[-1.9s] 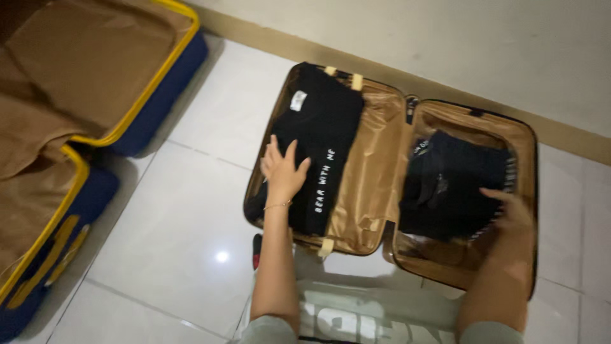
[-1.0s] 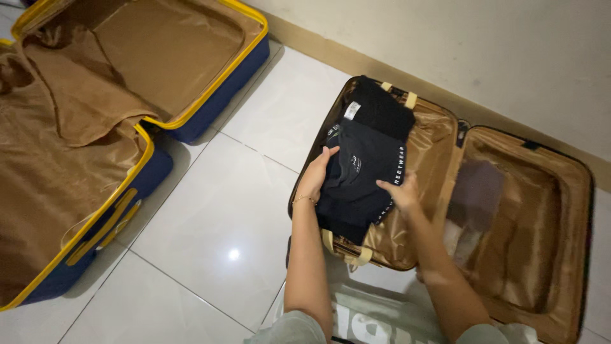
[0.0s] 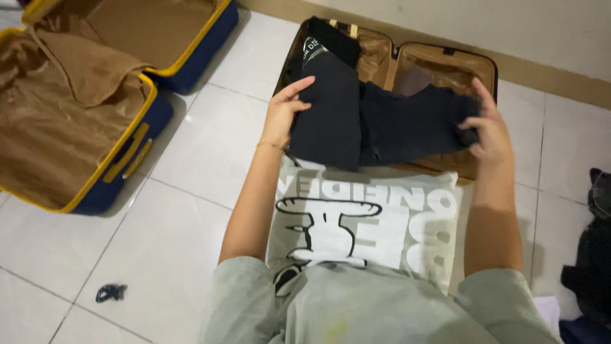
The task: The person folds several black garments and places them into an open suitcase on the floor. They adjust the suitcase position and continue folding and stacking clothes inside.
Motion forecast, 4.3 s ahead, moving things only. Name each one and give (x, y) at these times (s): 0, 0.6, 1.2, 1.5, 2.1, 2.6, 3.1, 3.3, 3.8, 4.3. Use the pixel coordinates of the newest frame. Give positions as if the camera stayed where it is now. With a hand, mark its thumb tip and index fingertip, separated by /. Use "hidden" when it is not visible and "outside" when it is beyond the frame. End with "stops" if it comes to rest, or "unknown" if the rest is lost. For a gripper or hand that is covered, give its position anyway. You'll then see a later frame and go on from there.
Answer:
dark navy streetwear T-shirt: (372, 122) (369, 187) (379, 185) (350, 182) (363, 183) (362, 183) (357, 179) (350, 184) (371, 186) (356, 183)
left hand: (309, 111)/(314, 82) (355, 171)/(352, 164) (325, 155)/(326, 152) (239, 156)/(238, 153) (258, 167)/(257, 149) (266, 182)/(262, 158) (256, 169)/(252, 133) (248, 178)/(245, 145) (273, 174)/(268, 156) (262, 190)/(262, 153)
right hand: (465, 130)/(471, 85) (404, 134)/(403, 124) (368, 156)/(370, 145) (338, 149)/(339, 139) (289, 170)/(304, 152) (277, 165)/(272, 152) (294, 159)/(301, 162) (273, 181)/(282, 170) (301, 175)/(307, 160) (279, 193)/(278, 170)

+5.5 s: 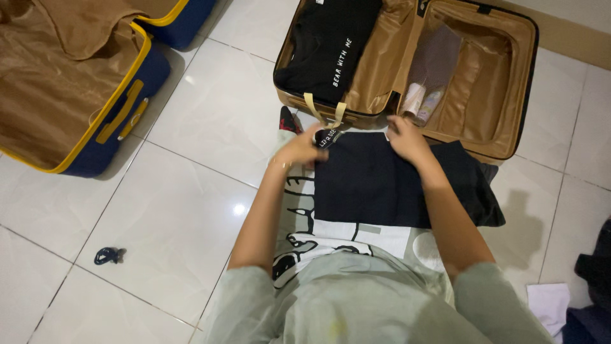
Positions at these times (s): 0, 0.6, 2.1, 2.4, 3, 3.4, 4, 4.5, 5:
dark navy streetwear T-shirt: (396, 182) (388, 176) (465, 200) (445, 205) (450, 188) (379, 167) (331, 171) (347, 34) (330, 40)
left hand: (324, 151)/(321, 122) (322, 120)/(317, 126) (472, 191)/(484, 154) (456, 202)/(457, 167) (451, 184)/(452, 152) (334, 110)/(353, 108) (321, 141)/(325, 108) (335, 23)/outside (311, 51)/(317, 28)
right hand: (385, 133)/(385, 121) (376, 125)/(378, 126) (502, 163)/(474, 154) (490, 166)/(480, 169) (476, 183)/(474, 162) (366, 152)/(364, 99) (356, 127)/(353, 125) (383, 47)/(370, 45) (355, 48)/(352, 54)

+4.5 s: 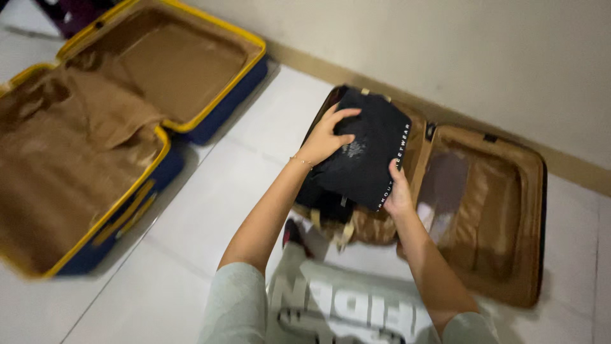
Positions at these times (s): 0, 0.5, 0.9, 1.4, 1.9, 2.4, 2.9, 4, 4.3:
dark navy streetwear T-shirt: (363, 151) (342, 138) (332, 152) (334, 156) (331, 160) (243, 182) stops
small brown suitcase: (420, 191) (420, 191) (420, 191) (420, 191) (420, 191) (403, 170) (394, 170) (312, 147) (299, 142)
left hand: (352, 141)/(358, 113) (325, 151)/(332, 132) (308, 168)/(317, 144) (337, 145)/(327, 125) (327, 153)/(318, 137) (287, 170)/(287, 151) (272, 170)/(269, 161) (219, 208)/(216, 206) (219, 224)/(221, 227)
right hand: (395, 159)/(381, 153) (367, 151)/(362, 153) (355, 167)/(356, 167) (332, 162)/(342, 144) (342, 173)/(344, 157) (385, 190)/(408, 184) (380, 190)/(398, 183) (324, 171)/(332, 157) (317, 171)/(323, 156)

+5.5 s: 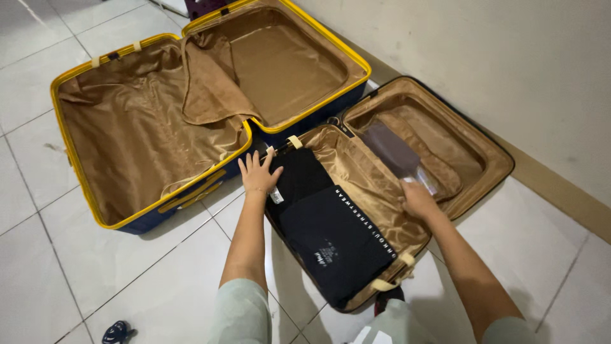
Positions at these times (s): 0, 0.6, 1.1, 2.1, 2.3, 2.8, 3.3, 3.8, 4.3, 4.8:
small brown suitcase: (384, 183) (377, 182) (360, 175) stops
left hand: (282, 169)/(271, 149) (290, 179)/(276, 159) (472, 266)/(470, 242) outside outside outside outside outside outside outside
right hand: (402, 199)/(401, 181) (405, 205)/(414, 190) (546, 327)/(568, 318) outside outside outside unknown

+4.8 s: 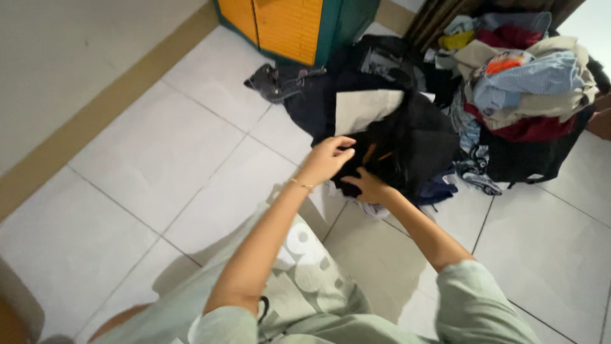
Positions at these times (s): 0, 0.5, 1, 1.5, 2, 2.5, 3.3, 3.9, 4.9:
black shorts with orange drawstring: (406, 153) (389, 163) (302, 160) (185, 185) (96, 251) (44, 268) (19, 300) (91, 236) (160, 207)
folded cream cloth: (365, 109) (354, 123) stops
left hand: (349, 152)/(350, 142) (304, 173)/(303, 162) (304, 183)/(278, 144) (170, 160)/(165, 154) (83, 236)/(49, 215) outside outside outside (149, 261)/(129, 268)
right hand: (357, 199)/(343, 177) (383, 159)/(389, 135) (322, 140)/(325, 132) (224, 184)/(214, 150) (123, 162)/(121, 144) (110, 151)/(113, 133) (135, 161)/(103, 151) (146, 114)/(139, 108) (211, 172)/(217, 163)

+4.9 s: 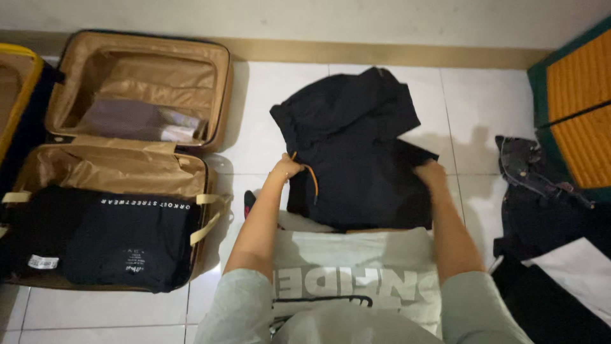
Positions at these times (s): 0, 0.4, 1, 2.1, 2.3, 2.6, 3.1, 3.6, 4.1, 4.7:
black shorts with orange drawstring: (355, 148) (355, 148) (357, 146) (409, 169) (430, 168) (588, 221) outside outside outside hidden
folded black garment: (539, 306) (539, 306) (539, 306) (539, 306) (539, 306) (539, 306) (539, 306) (524, 311) outside (330, 169)
left hand: (304, 168)/(286, 156) (304, 186)/(282, 162) (313, 192)/(307, 160) (359, 154)/(364, 122) (445, 189)/(471, 162) (538, 196)/(581, 153) (546, 235)/(565, 211) (499, 220)/(508, 209) (500, 252)/(512, 206) (323, 146)/(336, 140)
right hand: (409, 165)/(419, 162) (416, 196)/(427, 202) (417, 207)/(418, 190) (487, 209)/(509, 186) (442, 198)/(470, 158) outside outside (512, 297)/(532, 282) outside (324, 163)/(342, 124)

